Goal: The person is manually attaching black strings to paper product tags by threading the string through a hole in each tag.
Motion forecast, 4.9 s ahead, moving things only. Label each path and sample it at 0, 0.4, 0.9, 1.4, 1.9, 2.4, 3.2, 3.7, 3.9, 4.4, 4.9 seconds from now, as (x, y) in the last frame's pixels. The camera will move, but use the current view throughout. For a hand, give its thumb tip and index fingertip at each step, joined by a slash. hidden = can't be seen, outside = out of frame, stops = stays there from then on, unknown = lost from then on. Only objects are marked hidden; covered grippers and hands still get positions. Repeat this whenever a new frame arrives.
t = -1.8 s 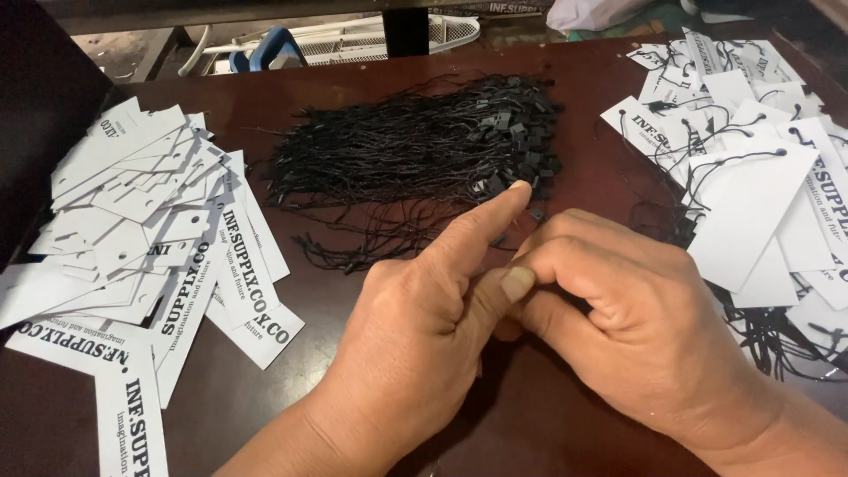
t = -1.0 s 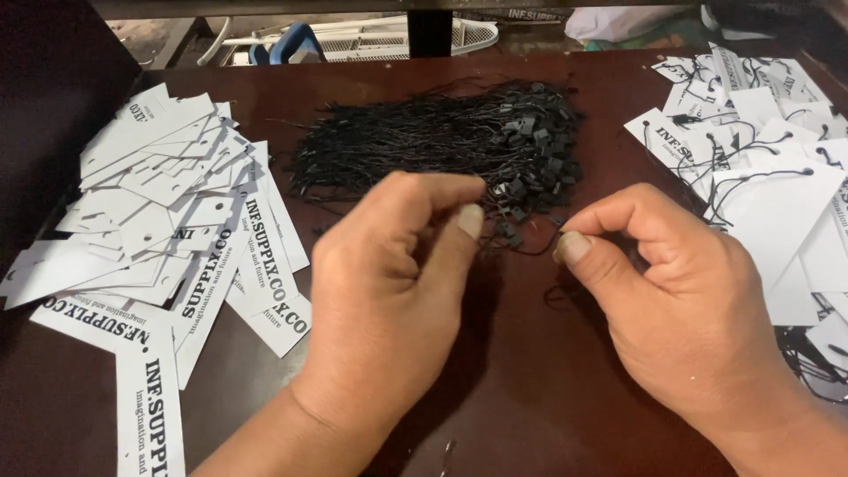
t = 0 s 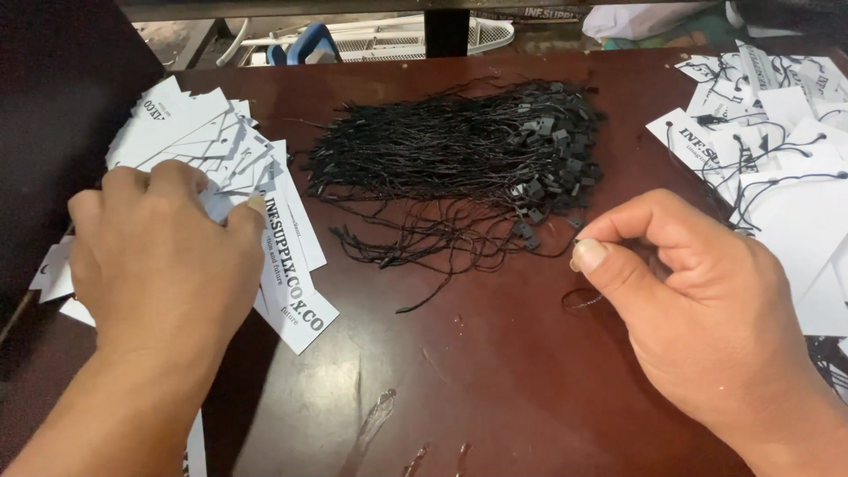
left hand: (247, 205)/(199, 185) (245, 182)/(190, 182) (239, 160)/(175, 167) (237, 172)/(187, 169) (217, 186)/(178, 182) (215, 198)/(175, 206) (163, 214)/(168, 193) (197, 218)/(165, 218) (175, 212)/(143, 239) (148, 192)/(125, 231) (87, 225)/(89, 189)

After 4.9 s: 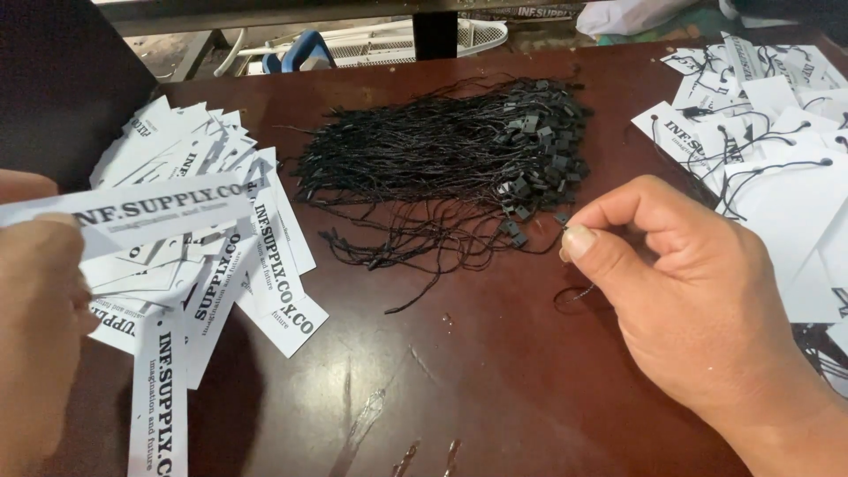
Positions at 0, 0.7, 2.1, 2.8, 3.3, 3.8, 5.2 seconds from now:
white printed paper tag: (139, 212) (457, 285) (555, 347) (561, 359) stops
black tag string: (567, 276) (559, 250) (561, 240) (554, 245) (557, 243) (557, 245) (562, 249)
left hand: (78, 237)/(80, 202) (391, 232)/(393, 205) (559, 273)/(578, 242) (540, 258)/(558, 275) (548, 251)/(562, 268) (544, 255)/(560, 267) (547, 266)/(571, 260)
right hand: (580, 237)/(580, 252) (573, 242)/(574, 258) (568, 252)/(570, 264) (562, 254)/(570, 270) (566, 251)/(571, 266) (558, 256)/(572, 269) (565, 252)/(579, 263)

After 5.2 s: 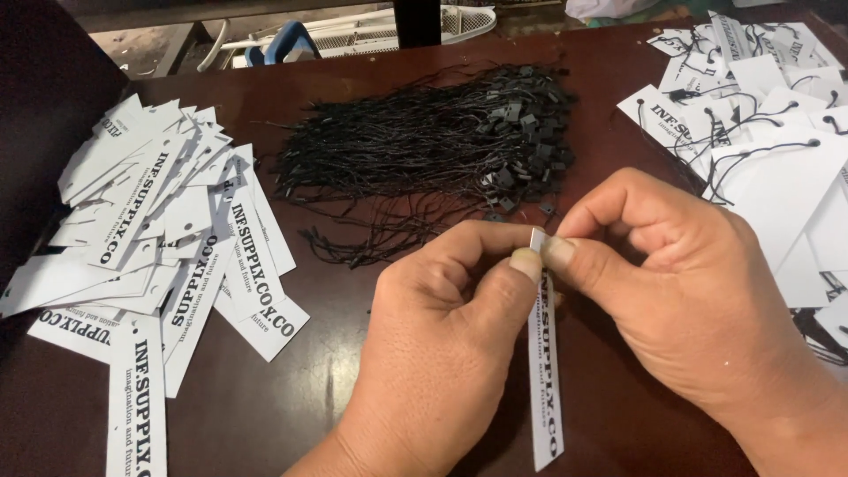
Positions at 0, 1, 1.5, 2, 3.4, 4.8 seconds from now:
white printed paper tag: (545, 351) (584, 306) (591, 255) (656, 166) (772, 116) hidden
black tag string: (546, 241) (535, 244) (539, 203) (578, 168) (687, 121) hidden
left hand: (530, 260)/(555, 253) (510, 255)/(512, 277) (484, 228)/(489, 252) (470, 233)/(474, 254) (507, 263)/(511, 290) (539, 295)/(532, 317)
right hand: (550, 244)/(564, 255) (574, 244)/(565, 252) (600, 208)/(616, 154) (621, 204)/(677, 96) (768, 143)/(775, 93) unknown

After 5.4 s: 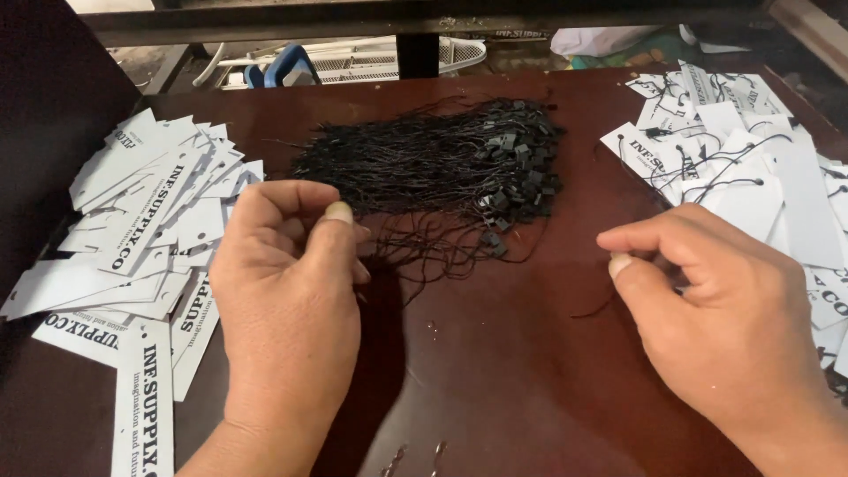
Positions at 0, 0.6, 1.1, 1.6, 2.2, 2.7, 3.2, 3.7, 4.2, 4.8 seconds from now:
black tag string: (444, 265) (444, 265) (493, 263) (502, 266) (528, 248) (539, 209) (517, 260) (513, 265) (515, 268) (517, 256)
left hand: (340, 212)/(335, 205) (465, 292)/(447, 315) (463, 295)/(445, 315) (465, 278)/(469, 256) (517, 261)/(510, 259) (416, 219)/(417, 220) (484, 242)/(488, 261) (493, 249)/(494, 265) (493, 257)/(487, 269) (507, 270)/(500, 246)
right hand: (626, 260)/(600, 255) (539, 287)/(507, 247) (528, 265)/(525, 261) (534, 258)/(548, 264) (559, 242)/(550, 235) (633, 211)/(606, 199) (566, 244)/(553, 207) (532, 269)/(519, 262) (542, 253)/(537, 220) (517, 284)/(516, 281)

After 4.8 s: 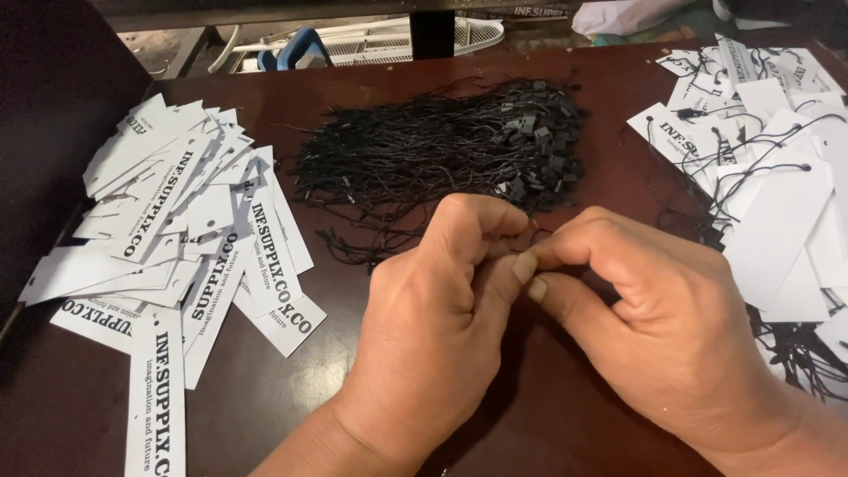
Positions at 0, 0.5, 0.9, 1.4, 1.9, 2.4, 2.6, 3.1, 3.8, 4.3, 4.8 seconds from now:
white printed paper tag: (154, 199) (154, 199) (179, 170) (290, 177) (538, 252) (533, 272) (534, 262) (544, 258) (543, 302) (544, 350) (549, 295)
black tag string: (534, 245) (514, 250) (507, 250) (513, 251) (567, 238) (563, 225) (565, 222) (567, 222) (562, 231) (570, 234) (523, 224)
left hand: (522, 260)/(515, 234) (373, 171)/(361, 164) (197, 185)/(146, 195) (312, 211)/(296, 215) (545, 277)/(575, 240) (524, 304)/(567, 227) (539, 289)/(570, 227) (531, 279)/(576, 231) (547, 265)/(566, 230) (537, 238)/(536, 252) (476, 215)/(479, 234)
right hand: (533, 275)/(532, 271) (552, 255)/(559, 267) (554, 258)/(561, 267) (554, 254)/(562, 263) (558, 245)/(568, 253) (584, 233)/(584, 239) (576, 232)/(583, 240) (584, 230)/(586, 239) (570, 244)/(573, 257) (556, 253)/(553, 263) (575, 252)/(563, 252)

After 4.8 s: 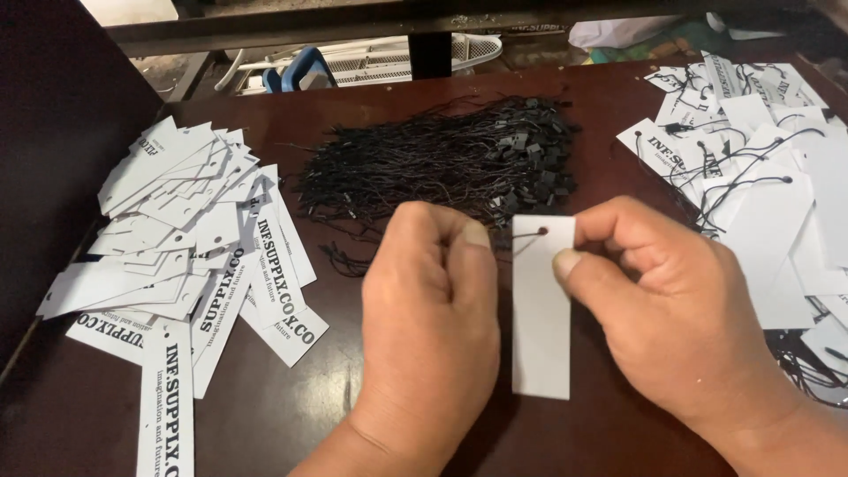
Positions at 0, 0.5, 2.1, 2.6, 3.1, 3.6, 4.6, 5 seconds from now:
white printed paper tag: (542, 306) (611, 238) hidden (816, 236) stops
black tag string: (517, 237) (498, 195) hidden (766, 201) stops
black tag string: hidden hidden hidden (498, 262) (498, 262) (489, 259) (531, 238) (531, 219)
left hand: (471, 230)/(474, 248) (340, 182)/(325, 196) (421, 254)/(423, 282) (382, 233)/(389, 262) (410, 241)/(410, 274) (424, 250)/(425, 279) (533, 259)/(544, 223) (468, 224)/(472, 231)
right hand: (568, 264)/(557, 263) (655, 194)/(660, 208) unknown

